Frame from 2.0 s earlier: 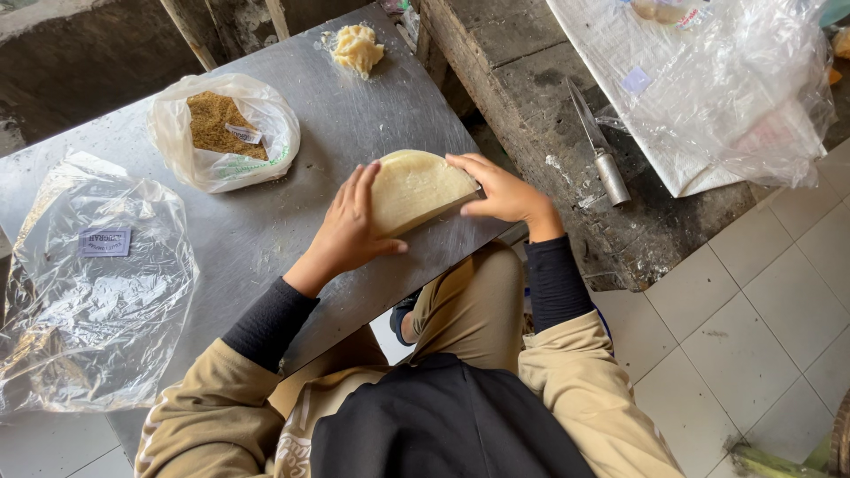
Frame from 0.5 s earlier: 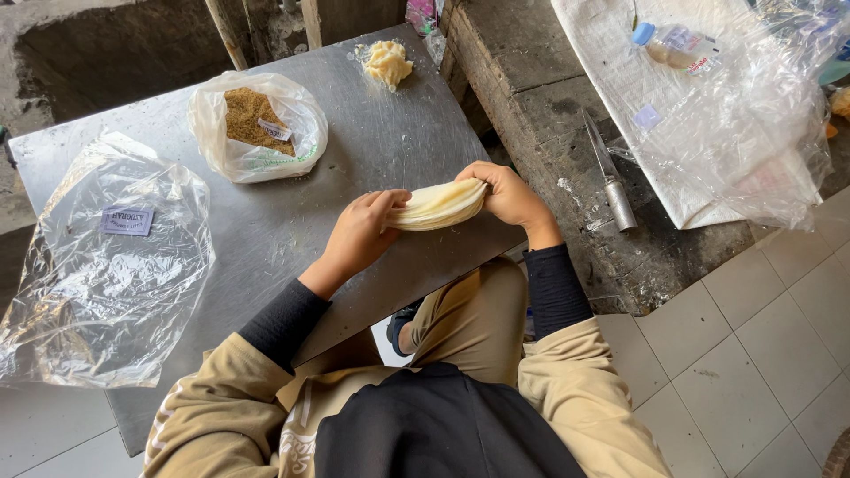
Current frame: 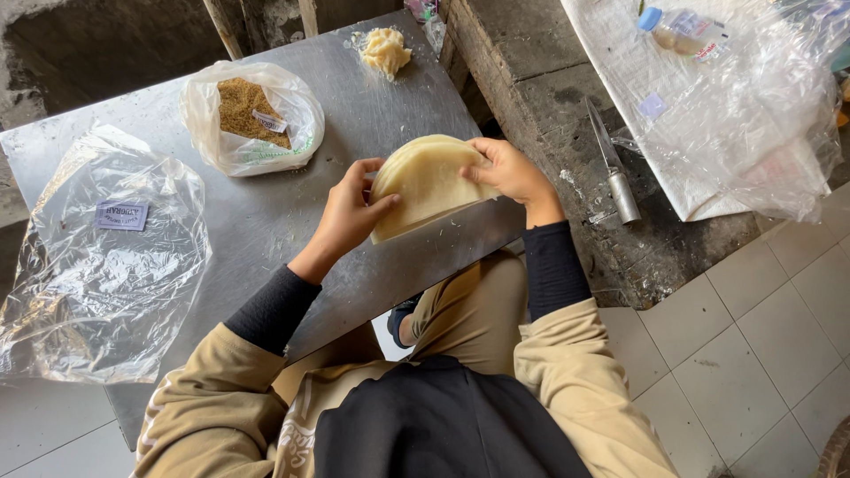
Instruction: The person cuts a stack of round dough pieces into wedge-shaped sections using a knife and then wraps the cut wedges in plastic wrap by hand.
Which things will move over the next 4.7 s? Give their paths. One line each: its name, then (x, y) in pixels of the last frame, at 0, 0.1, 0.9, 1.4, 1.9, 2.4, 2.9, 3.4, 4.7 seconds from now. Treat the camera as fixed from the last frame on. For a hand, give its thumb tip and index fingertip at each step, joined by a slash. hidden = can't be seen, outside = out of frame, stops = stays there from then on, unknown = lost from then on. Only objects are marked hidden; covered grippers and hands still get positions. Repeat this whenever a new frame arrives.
stack of pale dough sheets: (428, 183) (424, 188) (417, 190) (417, 190) (425, 184) (424, 178) (426, 158) (422, 181) (424, 176)
metal-handled knife: (611, 162) (611, 162) (616, 159) (463, 212) (430, 203) (428, 196) (422, 192) (432, 204) (415, 185)
left hand: (394, 198)/(381, 164) (393, 201)/(373, 169) (394, 190)/(386, 102) (392, 222)/(479, 159) (380, 232)/(458, 178) (381, 230)/(454, 168) (387, 232)/(463, 172) (380, 226)/(456, 162) (378, 226)/(448, 155)
right hand: (460, 172)/(454, 161) (452, 170)/(448, 160) (613, 181)/(635, 174) (482, 228)/(476, 221) (453, 231)/(435, 196) (452, 230)/(436, 192) (433, 220)/(418, 181) (456, 242)/(439, 203) (437, 227)/(422, 189)

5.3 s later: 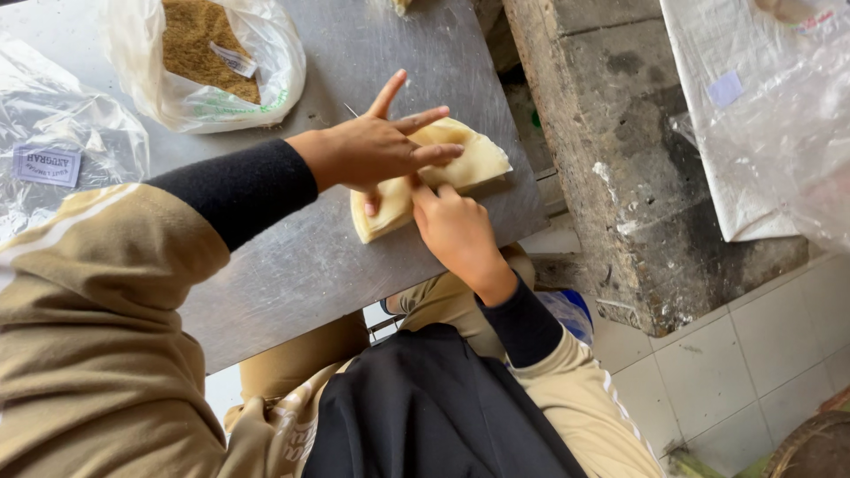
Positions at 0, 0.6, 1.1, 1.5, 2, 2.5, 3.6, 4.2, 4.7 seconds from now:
stack of pale dough sheets: (432, 173) (428, 174) (426, 177) (427, 176) (431, 175) (415, 179) stops
metal-handled knife: (409, 177) (435, 208) (467, 253) (547, 263) (463, 198) (462, 199) (495, 213) (442, 190) (440, 179)
left hand: (372, 215)/(457, 150) (371, 214)/(458, 143) (369, 212)/(460, 145) (371, 213)/(461, 143) (377, 214)/(470, 142) (378, 215)/(473, 134) (451, 117)/(527, 78) (411, 166)/(509, 162) (407, 161)/(512, 158)
right hand: (414, 199)/(407, 164) (457, 254)/(444, 210) (494, 302)/(479, 258) (534, 306)/(537, 283) (434, 198)/(434, 192) (441, 200)/(438, 178) (490, 222)/(480, 203) (434, 218)/(456, 177) (428, 218)/(451, 177)

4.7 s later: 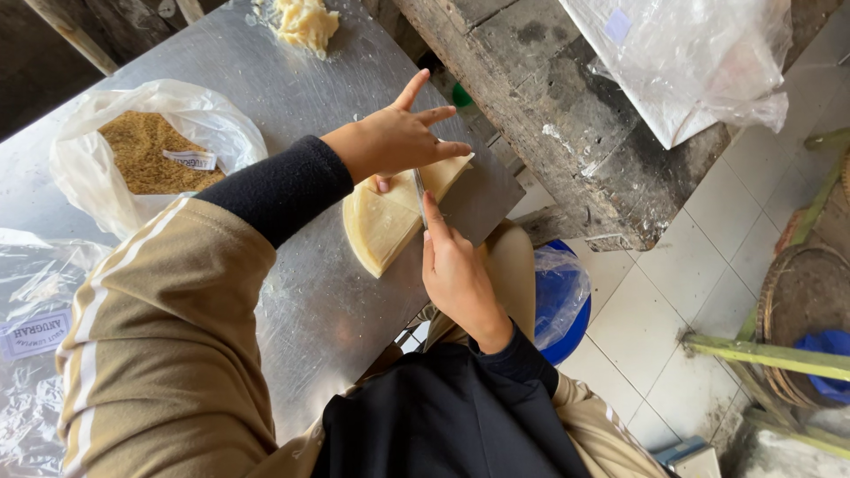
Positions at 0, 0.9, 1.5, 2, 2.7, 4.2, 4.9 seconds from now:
metal-handled knife: (422, 197) (420, 194) (419, 189) hidden hidden (427, 213) (609, 152)
left hand: (377, 187)/(473, 151) (377, 185)/(468, 149) (374, 183)/(466, 144) (378, 187)/(466, 143) (381, 188)/(468, 141) (372, 181)/(464, 134) (399, 153)/(452, 135)
right hand: (426, 236)/(432, 191) (427, 250)/(429, 196) (429, 247)/(431, 194) (411, 197)/(415, 146) (408, 196)/(410, 145) (442, 276)/(441, 225) (601, 169)/(631, 124)

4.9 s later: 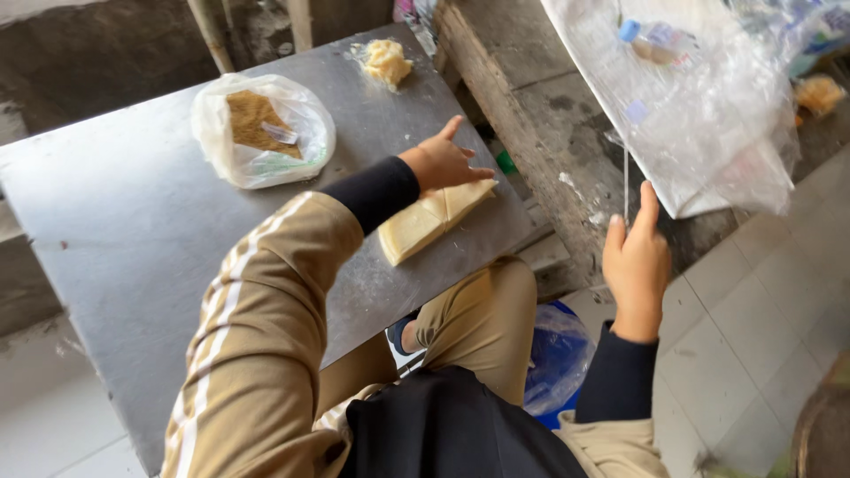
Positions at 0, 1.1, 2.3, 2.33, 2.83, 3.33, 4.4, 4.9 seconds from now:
wedge of dough sheets: hidden hidden (461, 197) (461, 197) (485, 207) (465, 198) stops
metal-handled knife: (627, 206) (612, 168) stops
plain clear plastic bag: (717, 119) (717, 119) (717, 119) (717, 119) (717, 119) (717, 119) (238, 226) (182, 270)
left hand: (447, 181)/(494, 176) (418, 196)/(486, 148) (428, 180)/(441, 140) (428, 181)/(441, 140) (433, 180)/(443, 138) (432, 166)/(452, 147) (161, 194)/(108, 142) outside
right hand: (618, 220)/(649, 186) (455, 172)/(495, 142) (460, 193)/(464, 173) (462, 193)/(465, 176) (493, 201)/(482, 187) (568, 155)/(570, 126) (480, 174)/(497, 135) (471, 212)/(472, 180)

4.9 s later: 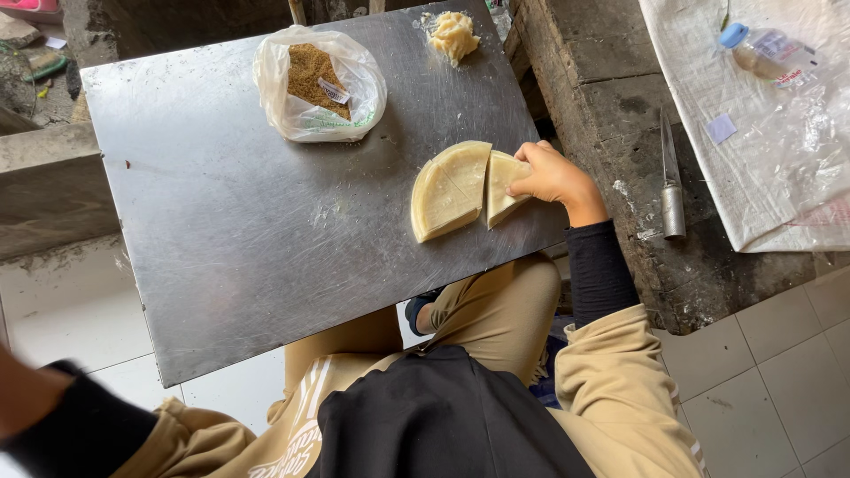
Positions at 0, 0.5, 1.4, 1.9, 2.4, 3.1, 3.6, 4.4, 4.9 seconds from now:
stack of pale dough sheets: (449, 189) (449, 189) (449, 189) (449, 189) (446, 199) (476, 155) (472, 171) stops
wedge of dough sheets: (505, 186) (535, 179) (278, 232) (187, 243) (213, 255) stops
wedge of dough sheets: hidden hidden hidden hidden hidden (430, 218) (372, 287) (200, 180) (187, 190)
plain clear plastic bag: (228, 173) (199, 204) (224, 205) (247, 229) (269, 238) (269, 233) (256, 232) (262, 224) (254, 235)
left hand: (22, 185)/(5, 161) (269, 209)/(246, 183) (334, 259)/(321, 219) (310, 269)/(291, 232) (305, 266)/(288, 232) (294, 254)/(268, 225) (293, 249)/(264, 219) (361, 306)/(367, 276) (363, 345)/(317, 258)
right hand: (510, 193)/(518, 162) (541, 187)/(530, 164) (299, 253)/(277, 238) (255, 256)/(227, 228) (449, 193)/(413, 181) (442, 208)/(427, 212) (411, 279)/(393, 268) (291, 233)/(259, 214) (288, 241)/(266, 224)

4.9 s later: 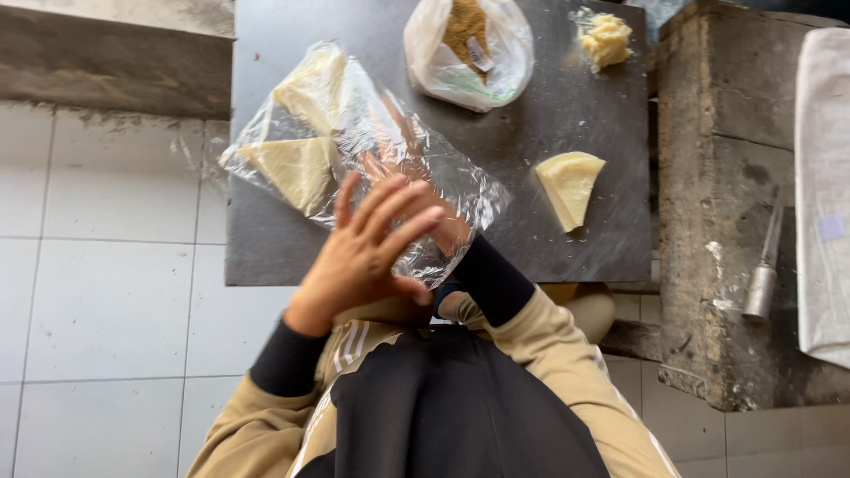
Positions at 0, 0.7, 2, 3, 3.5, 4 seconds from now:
stack of pale dough sheets: (570, 186) (570, 186) (570, 186) (569, 194) (351, 159) (336, 171)
wedge of dough sheets: (292, 169) (298, 154) (283, 216) (281, 276) stops
wedge of dough sheets: (315, 89) (331, 83) (306, 130) (293, 149) stops
plain clear plastic bag: (361, 159) (290, 105) (303, 139) (333, 126) (324, 165) (327, 152)
left hand: (435, 306)/(439, 207) (204, 130)/(157, 67) (303, 168)/(276, 127) (295, 122)/(275, 107) (274, 168)/(286, 169) (238, 168)/(210, 148)
right hand: (383, 178)/(370, 154) (598, 295)/(594, 281) (595, 214)/(614, 175) (569, 206)/(573, 182) (365, 163)/(358, 133) (349, 168)/(359, 152)

